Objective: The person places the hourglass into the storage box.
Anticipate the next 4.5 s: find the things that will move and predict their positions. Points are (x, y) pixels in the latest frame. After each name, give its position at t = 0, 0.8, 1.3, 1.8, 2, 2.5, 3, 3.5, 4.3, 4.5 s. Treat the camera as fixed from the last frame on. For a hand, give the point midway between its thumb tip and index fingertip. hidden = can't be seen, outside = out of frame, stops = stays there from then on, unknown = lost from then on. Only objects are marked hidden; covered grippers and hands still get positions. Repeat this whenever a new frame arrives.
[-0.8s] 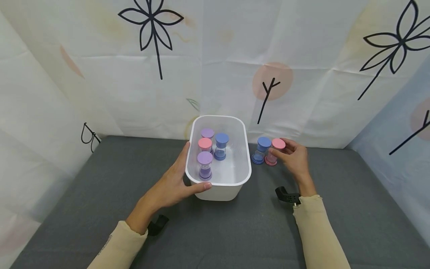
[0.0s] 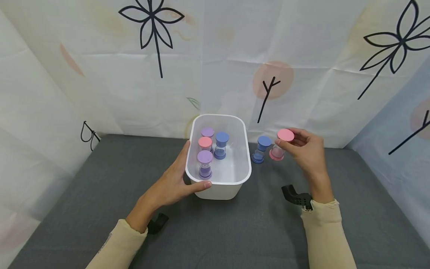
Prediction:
pink hourglass: (281, 145) (263, 143) (235, 153) (217, 167) (216, 169) (207, 175) (206, 174) stops
right hand: (281, 135) (265, 136) (236, 147) (211, 168) (208, 171) (203, 177) (202, 176) (201, 176) (199, 174) (201, 171)

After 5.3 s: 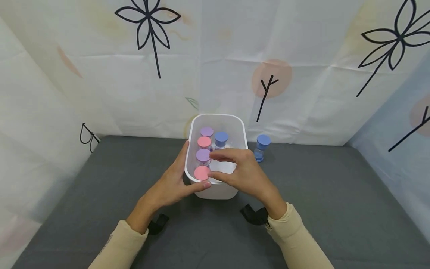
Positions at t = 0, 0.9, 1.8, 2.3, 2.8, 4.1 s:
blue hourglass: (261, 148) (261, 148) (260, 149) (261, 149) (261, 148) (265, 135)
right hand: (209, 167) (264, 132) (262, 140) (262, 140) (260, 141) (268, 127)

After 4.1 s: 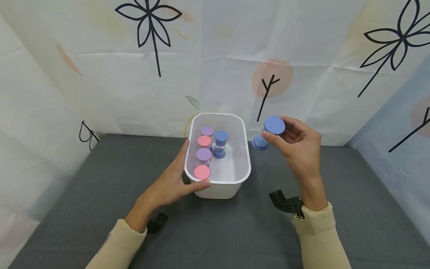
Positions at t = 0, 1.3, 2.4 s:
blue hourglass: (267, 134) (223, 164) (217, 169)
right hand: (269, 127) (215, 162) (213, 169)

